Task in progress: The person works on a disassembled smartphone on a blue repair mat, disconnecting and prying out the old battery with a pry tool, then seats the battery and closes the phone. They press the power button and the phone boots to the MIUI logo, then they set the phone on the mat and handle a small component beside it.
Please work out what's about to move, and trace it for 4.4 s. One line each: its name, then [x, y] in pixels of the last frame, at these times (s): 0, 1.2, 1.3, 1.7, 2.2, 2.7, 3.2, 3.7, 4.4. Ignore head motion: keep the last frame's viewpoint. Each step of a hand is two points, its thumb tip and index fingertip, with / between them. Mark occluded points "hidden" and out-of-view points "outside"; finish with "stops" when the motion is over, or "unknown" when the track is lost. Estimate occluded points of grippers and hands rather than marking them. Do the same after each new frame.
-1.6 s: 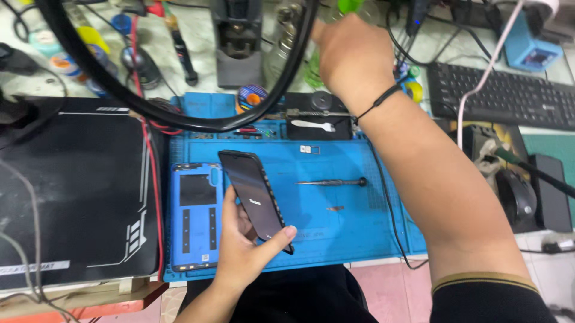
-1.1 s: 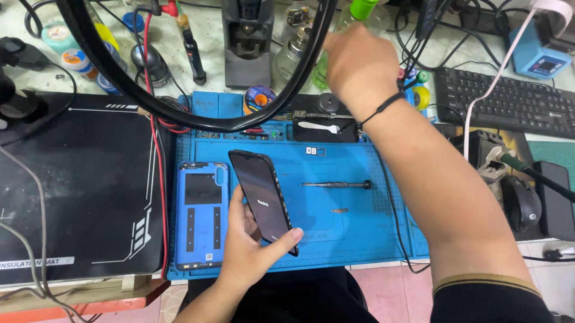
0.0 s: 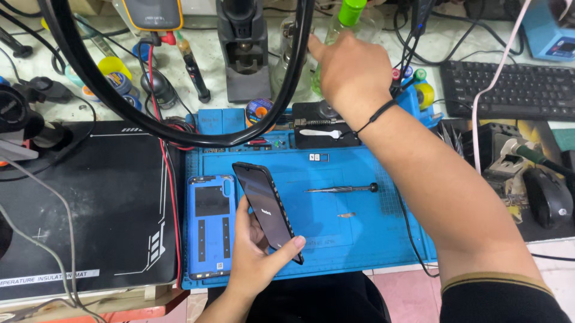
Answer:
black smartphone: [267, 212] [270, 215] [275, 221] [287, 230] [289, 231] [287, 230] [287, 228] [286, 227] [293, 231]
black and yellow cleaning brush: hidden hidden hidden [358, 217] [359, 217] [359, 222] [362, 223] [346, 227] [355, 234]
left hand: [300, 242]/[259, 188] [294, 243]/[277, 202] [297, 251]/[281, 211] [312, 269]/[293, 214] [313, 269]/[286, 204] [314, 265]/[285, 199] [318, 263]/[281, 199] [322, 263]/[281, 200] [327, 272]/[290, 205]
right hand: [335, 69]/[310, 44] [345, 117]/[328, 90] [352, 171]/[333, 150] [341, 235]/[324, 220] [340, 235]/[323, 218] [335, 233]/[325, 214] [341, 228]/[340, 211] [318, 231]/[321, 207] [326, 235]/[328, 212]

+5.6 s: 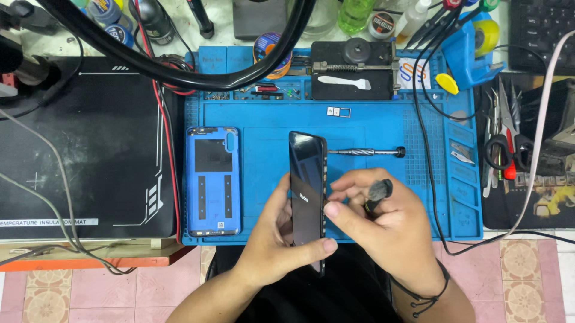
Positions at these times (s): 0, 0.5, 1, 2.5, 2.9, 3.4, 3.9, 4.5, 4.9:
black smartphone: [308, 199] [301, 195] [303, 198] [307, 203] [308, 203] [302, 196] [299, 192] [296, 195] [292, 196]
black and yellow cleaning brush: [375, 197] [348, 192] [329, 206] [347, 208] [350, 204] [459, 162] [471, 188] stops
left hand: [328, 246]/[292, 172] [323, 239]/[287, 168] [323, 243]/[295, 170] [325, 249]/[305, 173] [326, 250]/[308, 173] [324, 242]/[301, 164] [332, 239]/[298, 162] [332, 236]/[292, 164] [328, 239]/[285, 162]
right hand: [334, 210]/[340, 186] [362, 198]/[353, 172] [344, 209]/[347, 192] [353, 217]/[345, 204] [352, 212]/[346, 199] [453, 164]/[459, 154] [331, 198]/[327, 197] [329, 191]/[326, 200] [327, 205]/[323, 205]

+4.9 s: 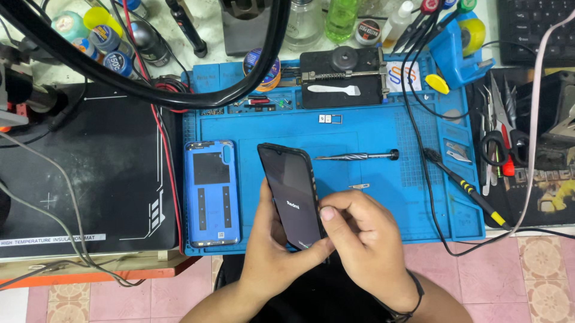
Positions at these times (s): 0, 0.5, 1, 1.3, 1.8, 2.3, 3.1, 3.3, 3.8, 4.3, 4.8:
black smartphone: [292, 203] [297, 204] [300, 202] [268, 185] [261, 180] [266, 183] [272, 192] [275, 194] [289, 196] stops
left hand: [329, 244]/[284, 169] [333, 250]/[287, 170] [328, 249]/[293, 171] [305, 218]/[264, 155] [303, 206]/[259, 159] [307, 212]/[262, 160] [310, 231]/[263, 163] [311, 234]/[270, 165] [321, 242]/[279, 162] [320, 250]/[274, 169] [321, 252]/[276, 171]
right hand: [326, 211]/[323, 211] [329, 215]/[329, 219] [340, 209]/[335, 209] [363, 191]/[363, 176] [325, 220]/[313, 191] [337, 207]/[336, 178] [386, 138]/[390, 114] [393, 136]/[388, 109] [386, 159]/[389, 138] [321, 217]/[317, 178] [319, 213]/[322, 179]

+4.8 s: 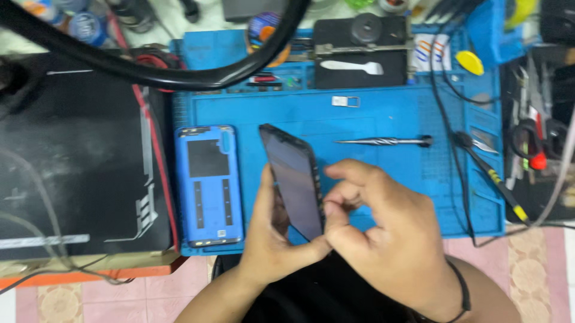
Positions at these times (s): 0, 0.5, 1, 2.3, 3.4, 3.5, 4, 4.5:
black smartphone: [295, 187] [292, 187] [317, 180] [298, 181] [307, 175] [308, 174] [315, 178] [318, 179]
black and yellow cleaning brush: [491, 175] [491, 175] [482, 151] outside hidden hidden [356, 195] [367, 194]
left hand: [327, 244]/[278, 157] [328, 245]/[281, 155] [351, 230]/[311, 150] [323, 216]/[290, 150] [335, 206]/[302, 140] [335, 206]/[303, 139] [335, 213]/[311, 145] [337, 214]/[312, 146]
right hand: [329, 206]/[334, 171] [402, 185]/[395, 173] [486, 160]/[491, 148] [499, 1]/outside outside outside [375, 196]/[369, 180] [362, 200]/[350, 184]

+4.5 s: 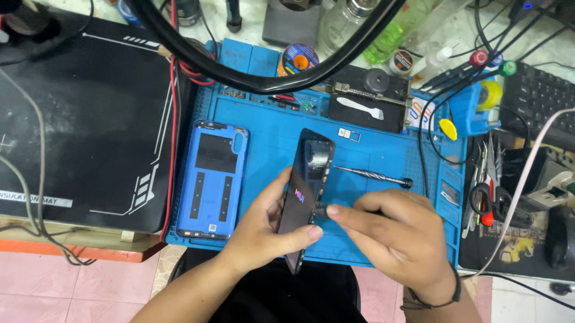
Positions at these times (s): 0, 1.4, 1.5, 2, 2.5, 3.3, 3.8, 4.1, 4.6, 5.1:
black smartphone: [304, 198] [304, 197] [306, 197] [305, 194] [312, 196] [296, 196] [307, 221] [308, 222] [258, 203] [258, 195]
black and yellow cleaning brush: [359, 214] [324, 223] [330, 206] [363, 205] [445, 226] stops
left hand: [316, 234]/[303, 167] [314, 233]/[298, 167] [314, 237]/[302, 166] [316, 240]/[307, 165] [338, 250]/[309, 161] [330, 248]/[294, 165] [316, 292]/[297, 180] [311, 299]/[301, 186] [273, 268]/[258, 175] [275, 242]/[244, 163]
right hand: [343, 224]/[337, 207] [337, 228]/[333, 213] [339, 218]/[339, 204] [388, 220]/[382, 204] [439, 208]/[439, 186] [331, 297]/[328, 198] [370, 270]/[331, 239] [343, 253]/[350, 209] [317, 312]/[320, 305] outside/[306, 321]

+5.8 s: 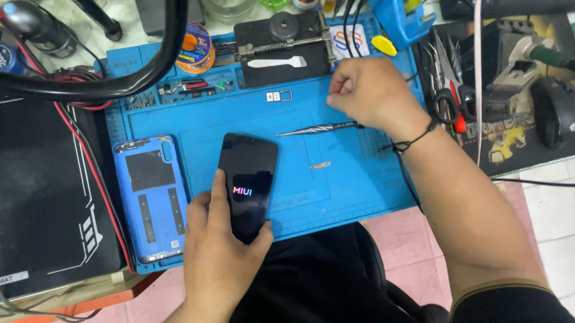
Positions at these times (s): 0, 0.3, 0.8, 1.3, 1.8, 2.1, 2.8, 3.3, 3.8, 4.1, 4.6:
tiny metallic component: hidden hidden hidden hidden hidden hidden [356, 211] [358, 244] [360, 245] [359, 243] hidden
left hand: [268, 227]/[214, 172] [272, 231]/[223, 176] [273, 236]/[228, 181] [272, 232]/[225, 180] [269, 225]/[226, 174] [270, 221]/[228, 173] [327, 236]/[316, 204] [349, 254]/[351, 232] [354, 257]/[353, 237] [351, 251]/[350, 237] [341, 228]/[331, 211]
right hand: [327, 100]/[334, 92] [334, 104]/[341, 98] [334, 107]/[343, 100] [332, 105]/[341, 99] [336, 103]/[332, 93] [333, 100]/[331, 87] [362, 205]/[355, 179] [363, 238]/[351, 205] [362, 240]/[348, 210] [362, 237]/[349, 207] [347, 196]/[356, 166]

